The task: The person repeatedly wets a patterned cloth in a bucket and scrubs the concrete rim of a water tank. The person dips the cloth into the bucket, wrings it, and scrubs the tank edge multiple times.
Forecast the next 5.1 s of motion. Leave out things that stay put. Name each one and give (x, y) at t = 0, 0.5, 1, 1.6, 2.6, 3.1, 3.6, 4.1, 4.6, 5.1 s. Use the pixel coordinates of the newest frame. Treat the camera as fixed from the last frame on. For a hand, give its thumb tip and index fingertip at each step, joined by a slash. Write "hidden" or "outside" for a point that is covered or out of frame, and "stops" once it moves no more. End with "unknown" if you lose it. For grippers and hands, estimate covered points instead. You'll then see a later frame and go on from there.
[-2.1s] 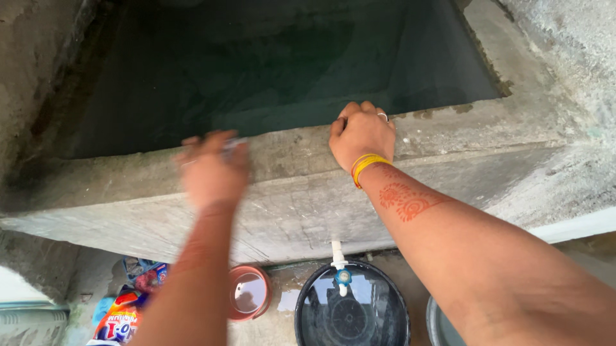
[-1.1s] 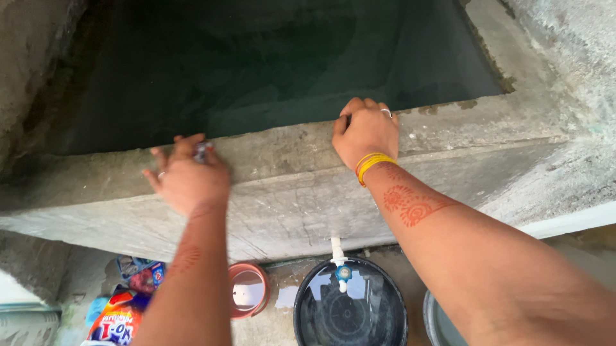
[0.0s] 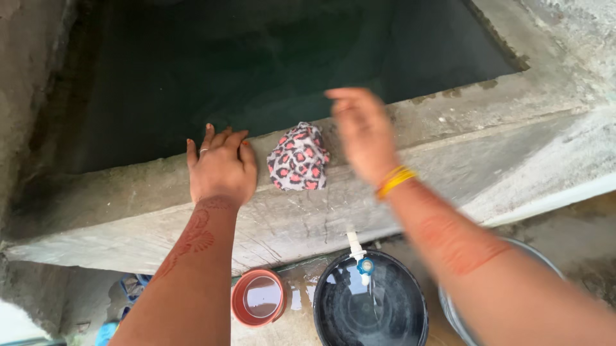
pink and grey leopard-print cloth: (297, 159) (365, 128) (291, 147) (278, 146) (380, 127) (306, 140) (270, 144) (332, 132) (264, 131) (357, 125)
right hand: (338, 105)/(332, 93) (356, 135)/(350, 117) (280, 161)/(278, 141) (263, 160)/(260, 146) (365, 132)/(366, 108) (301, 169)/(292, 152) (257, 159)/(254, 139) (324, 138)/(320, 115) (251, 152)/(251, 131) (348, 130)/(347, 113)

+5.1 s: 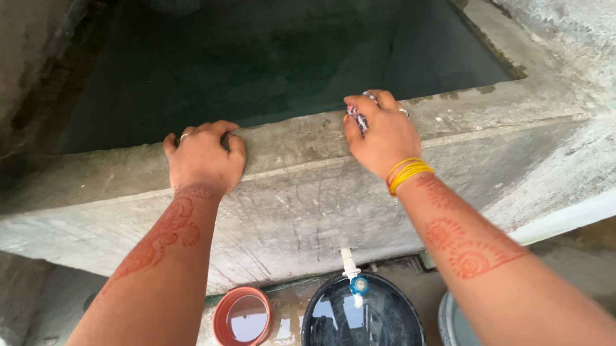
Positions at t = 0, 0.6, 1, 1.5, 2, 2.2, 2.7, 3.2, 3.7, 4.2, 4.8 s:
pink and grey leopard-print cloth: (359, 114) (264, 161) (265, 159) (263, 175) (194, 140) (208, 140) (185, 138) (76, 162) (214, 151) (62, 161) (186, 147)
left hand: (230, 139)/(233, 131) (231, 137)/(233, 131) (229, 119)/(228, 105) (262, 158)/(248, 151) (255, 128)/(240, 116) (219, 142)/(206, 130) (199, 134)/(189, 137) (80, 147)/(56, 136) (235, 154)/(217, 147) (94, 161)/(69, 158) (195, 149)/(185, 147)
right hand: (349, 120)/(348, 104) (252, 130)/(249, 123) (279, 103)/(280, 106) (294, 103)/(291, 99) (268, 119)/(283, 104) (279, 109)/(280, 104) (277, 112)/(275, 105) (279, 124)/(275, 113) (280, 123)/(277, 112) (274, 121)/(272, 112) (269, 119)/(268, 114)

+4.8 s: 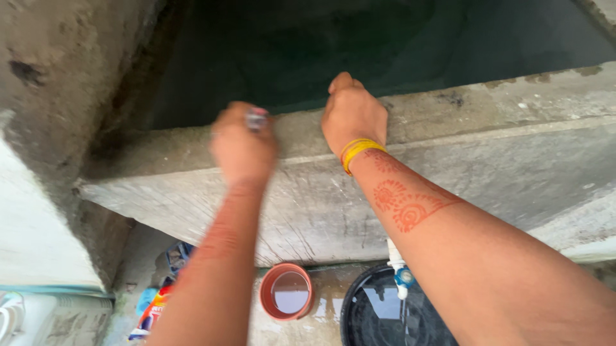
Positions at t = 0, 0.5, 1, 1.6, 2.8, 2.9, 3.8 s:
pink and grey leopard-print cloth: (255, 118) (286, 122) (319, 126) (362, 91) (466, 81) (455, 80) (377, 105)
left hand: (263, 121)/(254, 118) (311, 74)/(331, 66) (293, 92)/(294, 104) (297, 97)/(296, 102) (295, 96)/(292, 102) (294, 94)/(292, 101) (295, 97)/(284, 101)
right hand: (336, 93)/(335, 87) (321, 67)/(316, 70) (308, 97)/(319, 95) (351, 93)/(375, 82) (446, 84)/(450, 58) (441, 87)/(443, 67) (370, 117)/(371, 92)

